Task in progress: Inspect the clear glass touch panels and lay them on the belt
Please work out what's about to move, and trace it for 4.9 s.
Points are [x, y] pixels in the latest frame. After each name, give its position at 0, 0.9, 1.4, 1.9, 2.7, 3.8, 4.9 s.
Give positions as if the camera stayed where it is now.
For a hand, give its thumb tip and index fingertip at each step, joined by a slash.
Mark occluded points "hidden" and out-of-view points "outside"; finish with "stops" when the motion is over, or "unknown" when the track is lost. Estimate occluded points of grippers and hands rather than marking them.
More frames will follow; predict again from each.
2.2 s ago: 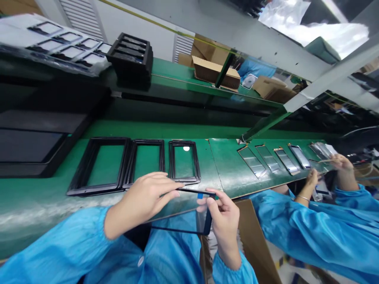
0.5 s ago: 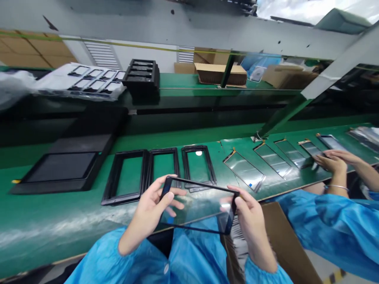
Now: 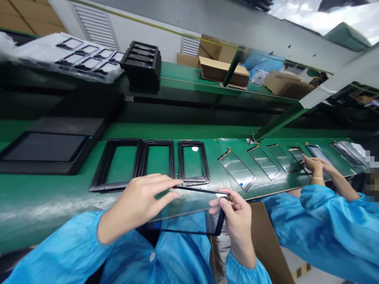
black-bordered glass touch panel: [188, 211] [173, 218] [61, 118] [59, 117] [77, 117] stops
black-bordered glass touch panel: [237, 169] [237, 169] [237, 169] [236, 173] [226, 200] [195, 203] [193, 217]
black plastic bezel frame: hidden hidden hidden hidden [155, 186] [190, 204] [191, 217]
left hand: [177, 192]/[183, 184] [174, 195]/[185, 187] [51, 108]/[50, 106] [70, 117]/[67, 116] [143, 162]/[144, 150] [176, 179]/[178, 165] [178, 195]/[178, 180]
right hand: [220, 195]/[217, 192] [201, 192]/[199, 187] unknown

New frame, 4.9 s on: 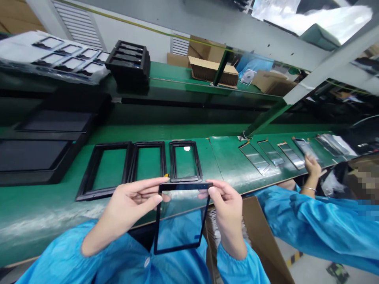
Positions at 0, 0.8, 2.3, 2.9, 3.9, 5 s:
black-bordered glass touch panel: [182, 217] [179, 203] [177, 211] [185, 222] [181, 201] [195, 182]
black plastic bezel frame: [182, 217] [178, 204] [178, 211] [183, 221] [184, 202] [195, 183]
left hand: [167, 195]/[168, 181] [160, 188]/[156, 173] [174, 189]/[179, 184] [179, 212]/[189, 189] [169, 186]/[172, 186] [173, 211]/[177, 182]
right hand: [208, 185]/[205, 182] [222, 186]/[211, 195] [211, 184]/[199, 186] [186, 196]/[180, 206] [227, 187]/[216, 173] [203, 185]/[216, 169]

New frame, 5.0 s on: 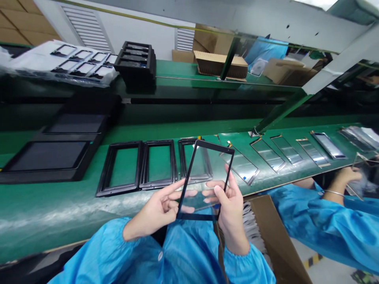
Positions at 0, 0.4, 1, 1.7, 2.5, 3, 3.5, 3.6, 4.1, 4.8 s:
black-bordered glass touch panel: [205, 181] [197, 191] [205, 183] [203, 191] [118, 130] [79, 103] [87, 105] stops
black plastic bezel frame: [205, 181] [197, 191] [205, 183] [203, 191] [118, 130] [79, 103] [87, 105] stops
black-bordered glass touch panel: [241, 165] [241, 165] [241, 165] [241, 165] [241, 165] [241, 165] [237, 164] [238, 164] [234, 186] [205, 208]
black plastic bezel frame: [159, 163] [159, 163] [159, 163] [159, 163] [159, 163] [159, 163] [159, 163] [159, 163] [154, 167] [179, 188]
left hand: [184, 209]/[187, 180] [184, 194]/[186, 165] [171, 183]/[178, 182] [175, 184]/[180, 169] [94, 122]/[81, 111] [71, 88]/[71, 90] [106, 130]/[103, 119] [115, 131]/[115, 124] [148, 144]/[147, 144] [165, 176]/[169, 161]
right hand: [214, 184]/[226, 166] [206, 191]/[217, 171] [209, 189]/[214, 177] [208, 198]/[210, 190] [199, 170]/[201, 162] unknown

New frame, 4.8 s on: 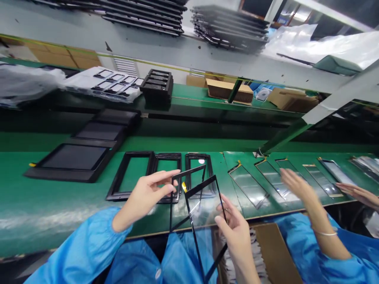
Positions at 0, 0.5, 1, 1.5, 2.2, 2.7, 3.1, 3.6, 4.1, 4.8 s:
black-bordered glass touch panel: [207, 226] [202, 221] [198, 215] [199, 213] [193, 227] [194, 230] [191, 215] [191, 219] [195, 224] [191, 224]
black plastic bezel frame: [187, 197] [189, 204] [194, 214] [197, 212] [196, 225] [195, 228] [193, 213] [194, 217] [195, 222] [190, 222]
left hand: [176, 185]/[180, 172] [179, 190]/[183, 178] [180, 189]/[182, 175] [182, 187]/[182, 174] [183, 201]/[182, 189] [189, 212]/[198, 195] [178, 194]/[171, 182] [177, 196]/[170, 186] [191, 200]/[195, 198] [188, 203]/[191, 203]
right hand: [216, 214]/[220, 197] [212, 213]/[218, 193] [207, 211]/[216, 193] [207, 212]/[216, 194] [219, 197]/[215, 193] [210, 202]/[202, 204] [232, 198]/[224, 208] [234, 200]/[225, 211] [223, 209]/[221, 204] [221, 204]/[219, 201]

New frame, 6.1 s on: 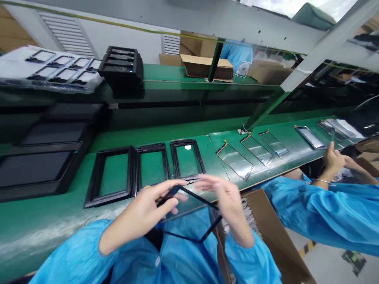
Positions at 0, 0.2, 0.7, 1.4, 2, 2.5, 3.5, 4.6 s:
black-bordered glass touch panel: [188, 213] [185, 200] [181, 209] [194, 185] [195, 189] [192, 190] [185, 195] [142, 219]
black plastic bezel frame: [188, 213] [185, 200] [181, 209] [194, 185] [195, 189] [192, 190] [185, 195] [142, 219]
left hand: [179, 199]/[185, 183] [164, 184]/[163, 175] [174, 191]/[181, 183] [180, 197]/[185, 186] [182, 212]/[187, 185] [175, 185]/[182, 172] [169, 185]/[174, 169] [147, 192]/[158, 171]
right hand: [212, 182]/[201, 181] [231, 181]/[219, 176] [222, 189]/[221, 182] [205, 185]/[216, 167] [206, 186]/[214, 169] [204, 188]/[216, 172] [201, 201]/[203, 193] [194, 180]/[197, 172]

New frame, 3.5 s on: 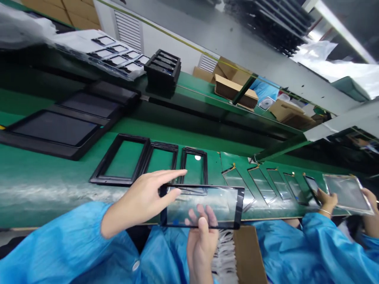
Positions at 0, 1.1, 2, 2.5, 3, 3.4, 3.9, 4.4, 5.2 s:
black-bordered glass touch panel: [202, 207] [167, 216] [32, 129] [50, 129] stops
black plastic bezel frame: [202, 207] [167, 216] [32, 129] [50, 129] stops
black-bordered glass touch panel: [238, 184] [238, 184] [238, 184] [236, 199] [232, 219] [193, 224] [188, 216] [186, 215] [186, 223]
black plastic bezel frame: [121, 159] [121, 159] [121, 159] [121, 162] [119, 159] [172, 199] [183, 205] [183, 212] [184, 222]
left hand: [182, 189]/[189, 176] [162, 190]/[172, 172] [84, 138]/[78, 128] [110, 140]/[110, 133] [115, 135]/[117, 128] [161, 177]/[166, 163] [171, 188]/[175, 172] [172, 184]/[175, 169] [173, 198]/[177, 183]
right hand: [201, 216]/[202, 209] [202, 193]/[204, 185] [219, 183]/[224, 174] unknown

